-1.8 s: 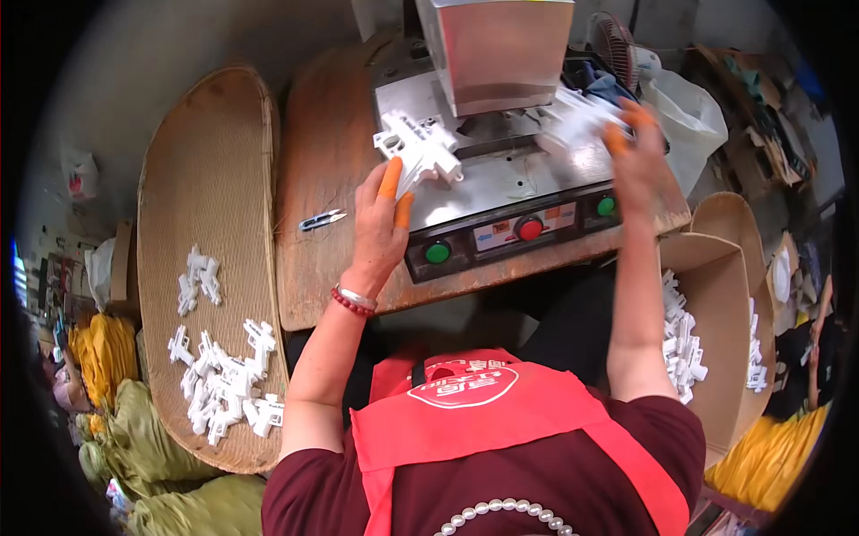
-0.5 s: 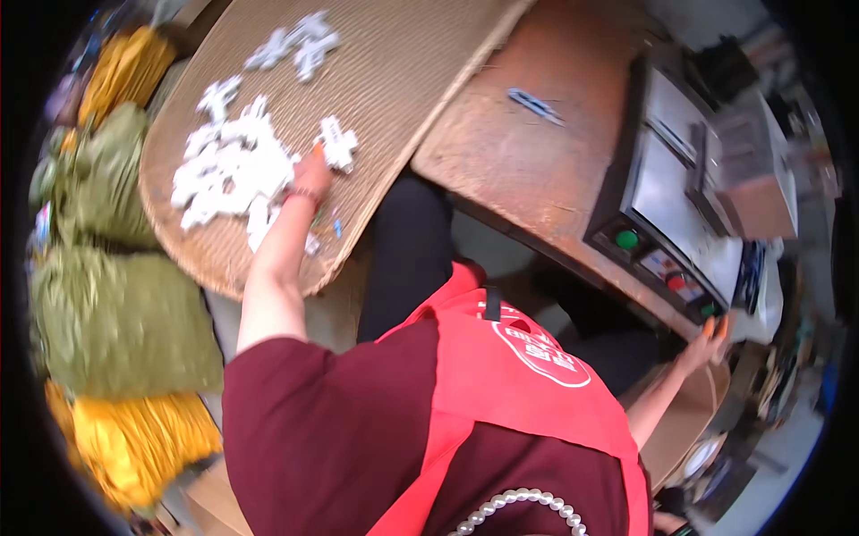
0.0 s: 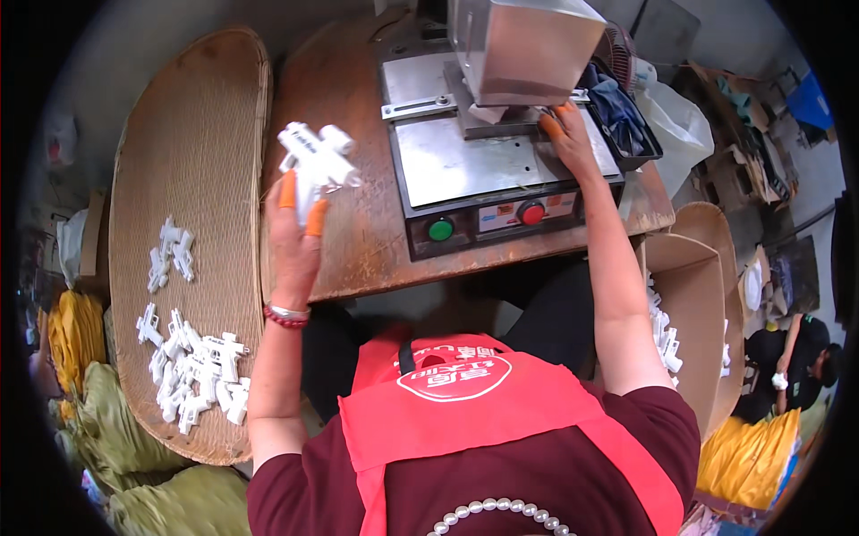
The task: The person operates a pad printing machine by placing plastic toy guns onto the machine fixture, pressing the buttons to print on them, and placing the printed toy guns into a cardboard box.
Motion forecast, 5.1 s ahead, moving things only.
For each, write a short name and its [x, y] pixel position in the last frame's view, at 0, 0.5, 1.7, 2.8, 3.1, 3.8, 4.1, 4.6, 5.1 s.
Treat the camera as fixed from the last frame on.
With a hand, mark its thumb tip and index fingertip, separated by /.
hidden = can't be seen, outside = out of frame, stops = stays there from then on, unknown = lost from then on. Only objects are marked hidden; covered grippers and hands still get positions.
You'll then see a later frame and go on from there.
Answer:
white toy gun: [318, 158] [453, 92] [470, 106] [500, 107] [508, 108] hidden hidden hidden hidden
white toy gun: hidden hidden hidden [217, 280] [340, 157] [491, 106] stops
white toy gun: hidden hidden hidden hidden hidden hidden [208, 372] [213, 348] [397, 146]
left hand: [323, 202]/[296, 171] [430, 127]/[414, 94] [479, 113]/[468, 90] [223, 298]/[217, 292] [335, 206]/[317, 168] [470, 148]/[464, 113] [429, 223]/[422, 175] [238, 353]/[220, 349] [378, 189]/[366, 149]
right hand: [544, 117]/[541, 103] [525, 97]/[532, 90] [600, 197]/[614, 181] [578, 133]/[573, 116] [528, 98]/[530, 87] [605, 195]/[621, 172] [613, 180]/[629, 167] [622, 180]/[631, 167] [520, 108]/[523, 96]

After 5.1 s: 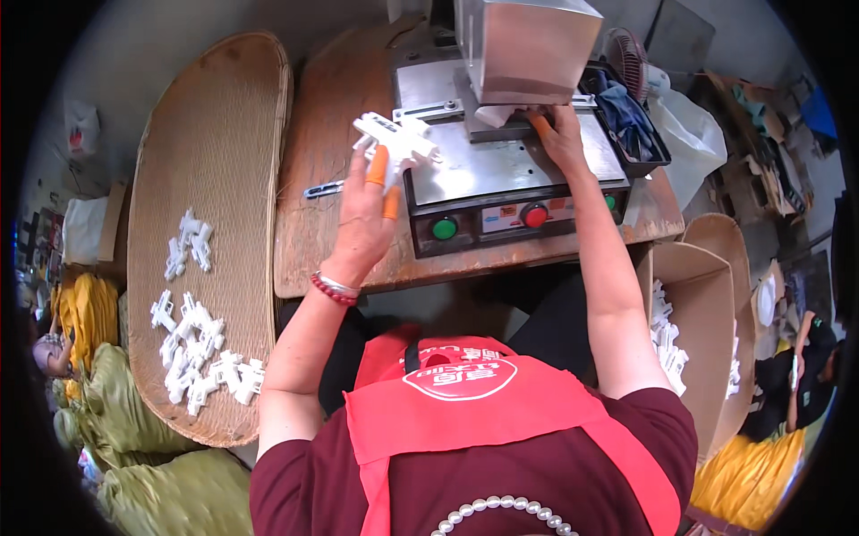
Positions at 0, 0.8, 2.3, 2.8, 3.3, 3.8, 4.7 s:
white toy gun: [505, 115] [709, 324] hidden hidden hidden hidden hidden
white toy gun: [397, 142] [521, 104] [505, 115] [665, 131] hidden hidden hidden
white toy gun: hidden hidden [414, 151] [442, 153] [530, 105] [468, 112] hidden
white toy gun: hidden hidden hidden [200, 244] [200, 244] [200, 244] [209, 210]
left hand: [390, 186]/[380, 148] [511, 115]/[509, 103] [367, 141]/[377, 147] [425, 184]/[417, 145] [509, 114]/[504, 99] [440, 216]/[439, 169] [210, 229]/[200, 222]
right hand: [533, 115]/[536, 103] [705, 237]/[716, 222] [549, 118]/[549, 105] [674, 149]/[691, 141] [630, 210]/[641, 196] [626, 197]/[635, 185] [695, 203]/[691, 201]

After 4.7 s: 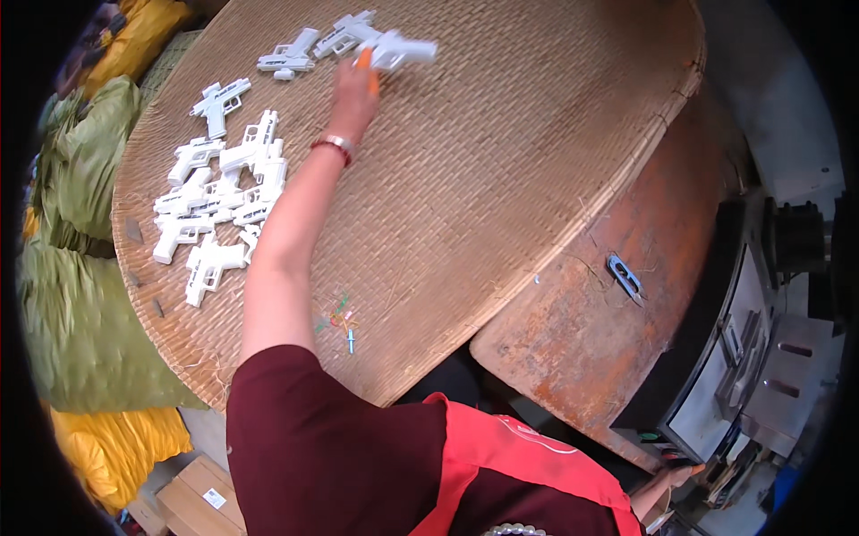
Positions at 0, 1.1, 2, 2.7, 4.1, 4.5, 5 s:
white toy gun: hidden [178, 180] [178, 180] [260, 182] [611, 519] [631, 491] [608, 496]
white toy gun: [396, 51] [358, 164] stops
white toy gun: hidden hidden [221, 180] [205, 172] stops
white toy gun: hidden [147, 154] [235, 120] stops
left hand: [369, 71]/[363, 49] [141, 184]/[137, 174] [203, 201]/[192, 186] [243, 226]/[242, 181] outside/[588, 512] [581, 498]/[617, 472] [567, 507]/[599, 474]
right hand: [696, 460]/[695, 453] [695, 429]/[694, 430] [695, 436]/[694, 436] [690, 450]/[690, 450] outside/[633, 490] [604, 518]/[645, 480] [566, 526]/[612, 525]

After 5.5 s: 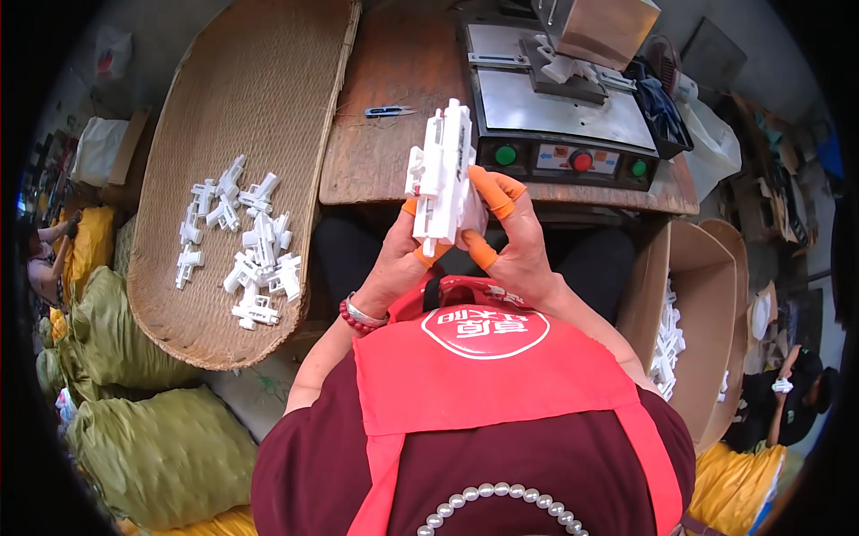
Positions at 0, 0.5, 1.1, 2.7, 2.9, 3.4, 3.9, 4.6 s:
white toy gun: [564, 67] [564, 67] [564, 67] [564, 67] [564, 67] [564, 67] [598, 81] hidden
white toy gun: [443, 177] [443, 181] [441, 183] [446, 229] [454, 215] [466, 130] [521, 96] [576, 75]
left hand: [452, 239]/[443, 186] [452, 240]/[438, 179] [461, 216]/[456, 192] [443, 268]/[444, 226] [453, 255]/[447, 213] [459, 167]/[454, 134] [492, 126]/[501, 100] [554, 90]/[553, 70]
right hand: [467, 237]/[469, 180] [469, 241]/[472, 185] [461, 253]/[461, 195] [501, 238]/[492, 198] [504, 218]/[495, 199] [586, 115]/[591, 99] [621, 87]/[632, 80] [640, 177]/[657, 164]

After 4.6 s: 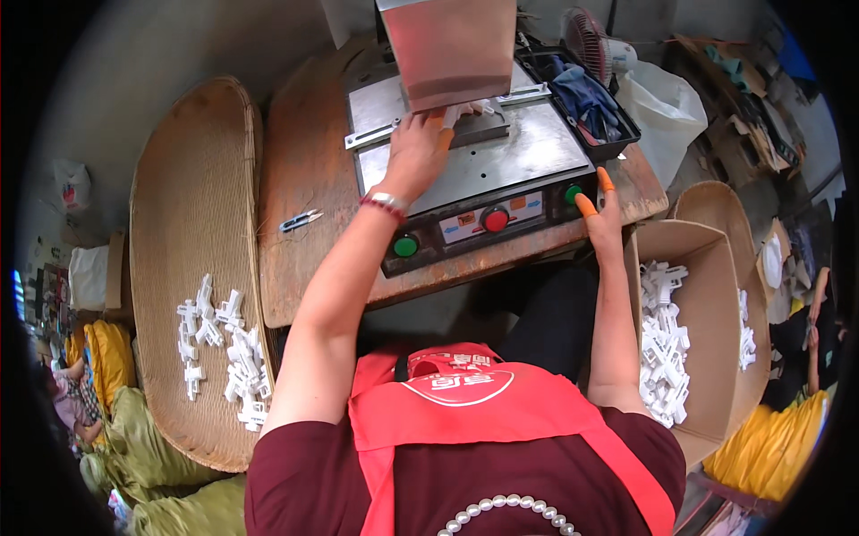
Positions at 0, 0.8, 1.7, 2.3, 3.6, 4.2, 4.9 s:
white toy gun: [231, 310] [231, 310] [357, 173] [457, 112] [451, 124] [683, 197] hidden
white toy gun: hidden hidden hidden hidden [386, 188] [414, 131] [406, 117]
left hand: [445, 139]/[438, 115] [270, 240]/[263, 223] [366, 216]/[354, 184] [447, 139]/[440, 115] [359, 170]/[366, 156] [412, 170]/[408, 134] [411, 239]/[404, 187]
right hand: [582, 195]/[600, 171] [606, 181]/[614, 162] [490, 107]/[491, 96] [616, 191]/[629, 168] [503, 121]/[499, 102] [678, 185]/[701, 167] [596, 187]/[614, 166]

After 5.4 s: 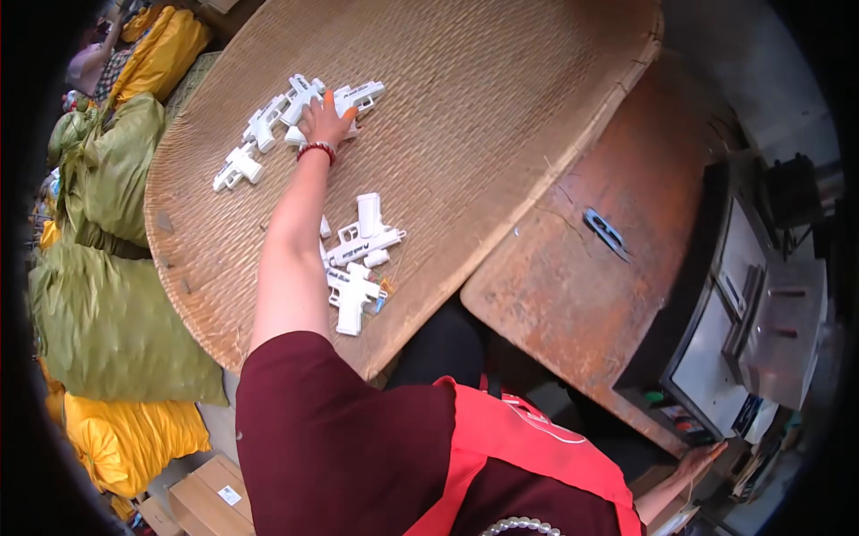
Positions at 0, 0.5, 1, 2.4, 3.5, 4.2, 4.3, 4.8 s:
white toy gun: [238, 166] [238, 166] [236, 164] [763, 370] hidden hidden hidden [755, 396]
white toy gun: [353, 100] [461, 158] [461, 158] [461, 158] [461, 158] [470, 113] [602, 135] [742, 350]
white toy gun: [301, 96] [307, 98] [414, 161] hidden hidden hidden hidden hidden
left hand: [353, 110]/[331, 96] [305, 94]/[276, 86] [274, 154]/[252, 140] [728, 341]/[751, 330] [646, 355]/[683, 340] [474, 116]/[451, 79] [580, 139]/[556, 89] [704, 349]/[732, 336]
right hand: [724, 448]/[723, 433] [733, 449]/[728, 438] [732, 440]/[726, 429] [713, 506]/[720, 509] [708, 412]/[720, 406] [731, 415]/[743, 405] [739, 406]/[750, 394] [764, 397]/[770, 398]

